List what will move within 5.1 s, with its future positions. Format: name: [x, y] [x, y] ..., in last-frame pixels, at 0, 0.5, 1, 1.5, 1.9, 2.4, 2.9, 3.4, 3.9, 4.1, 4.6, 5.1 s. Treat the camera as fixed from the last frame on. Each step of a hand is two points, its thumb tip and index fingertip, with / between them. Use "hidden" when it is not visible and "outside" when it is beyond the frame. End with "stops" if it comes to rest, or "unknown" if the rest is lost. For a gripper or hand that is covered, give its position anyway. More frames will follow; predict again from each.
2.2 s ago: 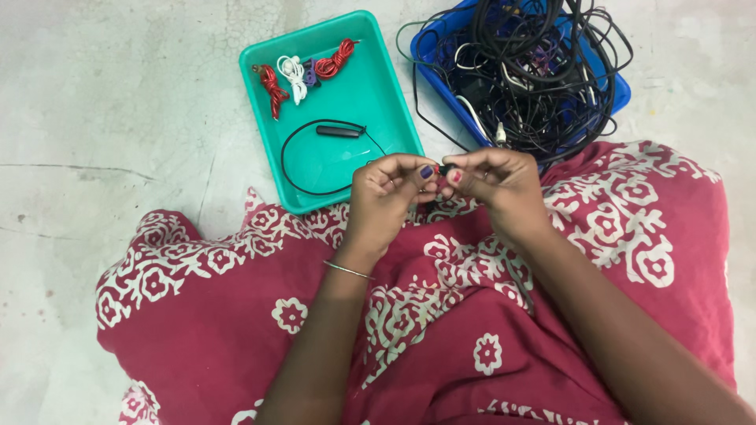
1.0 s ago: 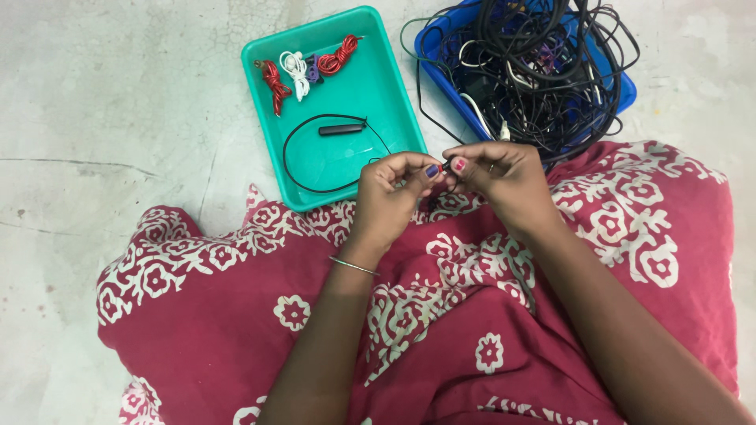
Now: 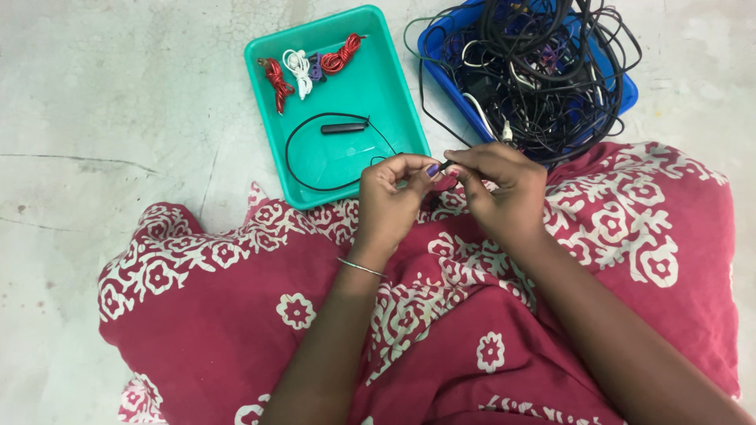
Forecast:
right hand: [461, 167]/[452, 151] [455, 166]/[446, 151] [448, 164]/[443, 161] [461, 155]/[450, 159] [467, 151]/[455, 153] [461, 168]/[454, 157] [469, 155]/[454, 150] [467, 156]/[456, 150] [459, 163]/[454, 152] stops

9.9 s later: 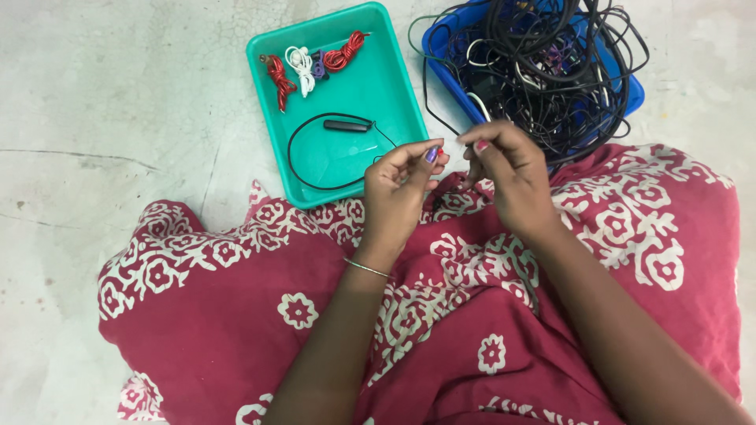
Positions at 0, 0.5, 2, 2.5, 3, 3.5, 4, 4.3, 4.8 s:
left hand: [432, 154]/[441, 142] [436, 159]/[444, 146] [426, 152]/[428, 146] [448, 160]/[450, 148] [437, 159]/[439, 145] [439, 156]/[445, 150] [440, 160]/[445, 152] [443, 160]/[449, 154] [443, 162]/[449, 157]
right hand: [479, 144]/[463, 140] [452, 161]/[452, 145] [458, 162]/[462, 141] [460, 159]/[464, 140] [466, 153]/[464, 135] stops

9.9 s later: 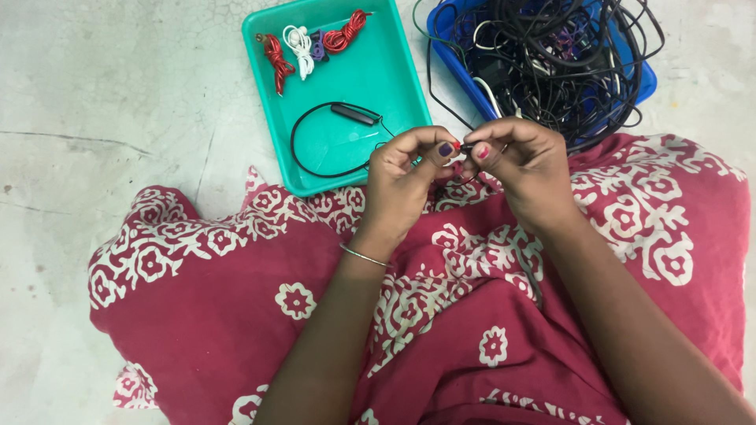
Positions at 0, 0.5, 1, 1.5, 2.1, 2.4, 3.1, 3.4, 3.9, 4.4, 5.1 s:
left hand: [448, 147]/[453, 141] [452, 150]/[458, 145] [449, 154]/[455, 147] [449, 156]/[455, 146] [453, 164]/[466, 149] [463, 161]/[472, 142] [460, 158]/[459, 138] [457, 152]/[448, 144] [466, 158]/[459, 140] [454, 154]/[465, 140] [459, 156]/[465, 139]
right hand: [475, 149]/[470, 140] [473, 150]/[470, 142] [466, 156]/[469, 147] [476, 153]/[473, 152] [477, 168]/[477, 153] [482, 151]/[483, 140] [478, 150]/[477, 146] [482, 150]/[478, 142] [478, 151]/[475, 145] [482, 146]/[481, 142] [482, 144]/[473, 139]

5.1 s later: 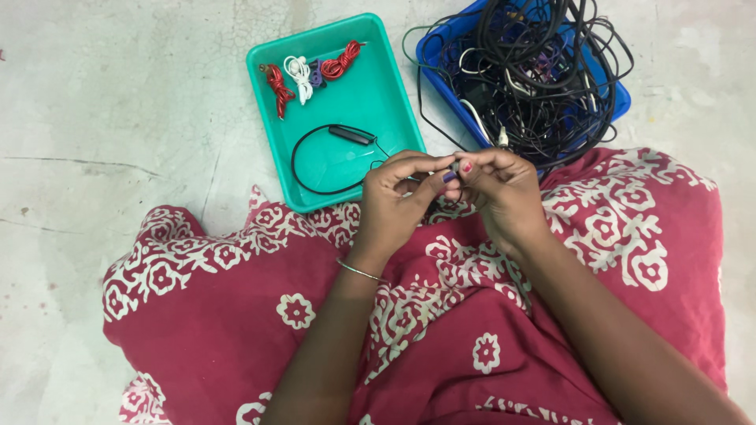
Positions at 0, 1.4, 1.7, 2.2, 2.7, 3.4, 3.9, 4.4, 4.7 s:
left hand: [445, 175]/[451, 160] [438, 167]/[441, 152] [446, 178]/[435, 136] [430, 168]/[438, 160] [432, 166]/[440, 157] [429, 206]/[435, 205] [427, 209]/[431, 202] [417, 175]/[414, 166] [410, 165]/[407, 163]
right hand: [467, 163]/[459, 159] [462, 163]/[452, 152] [458, 170]/[454, 156] [458, 166]/[453, 157] [458, 169]/[453, 167] [454, 195]/[446, 181] [459, 199]/[443, 187] [466, 177]/[462, 166] [436, 202]/[425, 196]

